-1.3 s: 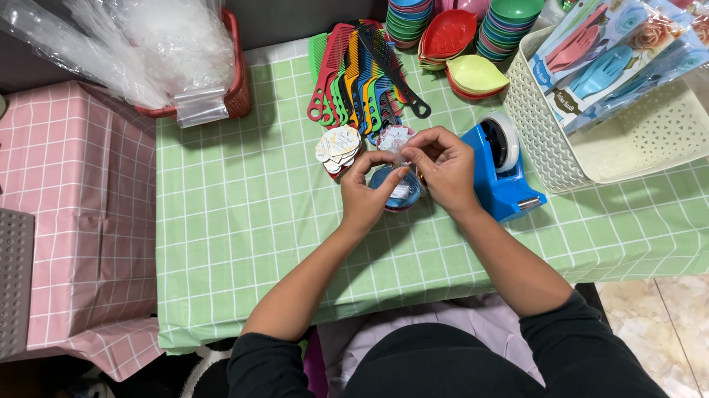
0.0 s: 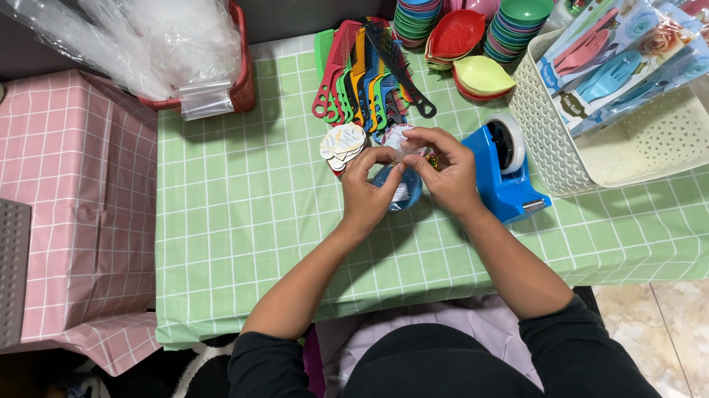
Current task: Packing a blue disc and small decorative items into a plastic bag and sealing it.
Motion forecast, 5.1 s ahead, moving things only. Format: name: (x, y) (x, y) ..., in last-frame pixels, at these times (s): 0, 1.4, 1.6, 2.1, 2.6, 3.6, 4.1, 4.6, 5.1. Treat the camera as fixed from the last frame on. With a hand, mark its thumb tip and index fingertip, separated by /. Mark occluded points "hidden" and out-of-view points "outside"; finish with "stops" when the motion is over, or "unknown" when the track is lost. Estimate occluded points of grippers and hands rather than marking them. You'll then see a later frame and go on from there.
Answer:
clear plastic bag with blue disc: (399, 186) (401, 179) (400, 181) (399, 180) (399, 182) (397, 183) (392, 182) (399, 177) (459, 167)
left hand: (400, 163)/(399, 156) (390, 153)/(394, 153) (385, 153)/(390, 152) (375, 154)/(378, 154) (382, 158)/(373, 157) (397, 156)/(395, 150) (389, 153)/(384, 146) (373, 156)/(389, 144) (355, 150)/(364, 138)
right hand: (402, 155)/(404, 133) (398, 155)/(402, 124) (395, 157)/(402, 125) (399, 154)/(412, 122) (402, 154)/(414, 123) (409, 141)/(406, 148) (392, 157)/(392, 142) (403, 147)/(403, 145) (483, 135)/(486, 128)

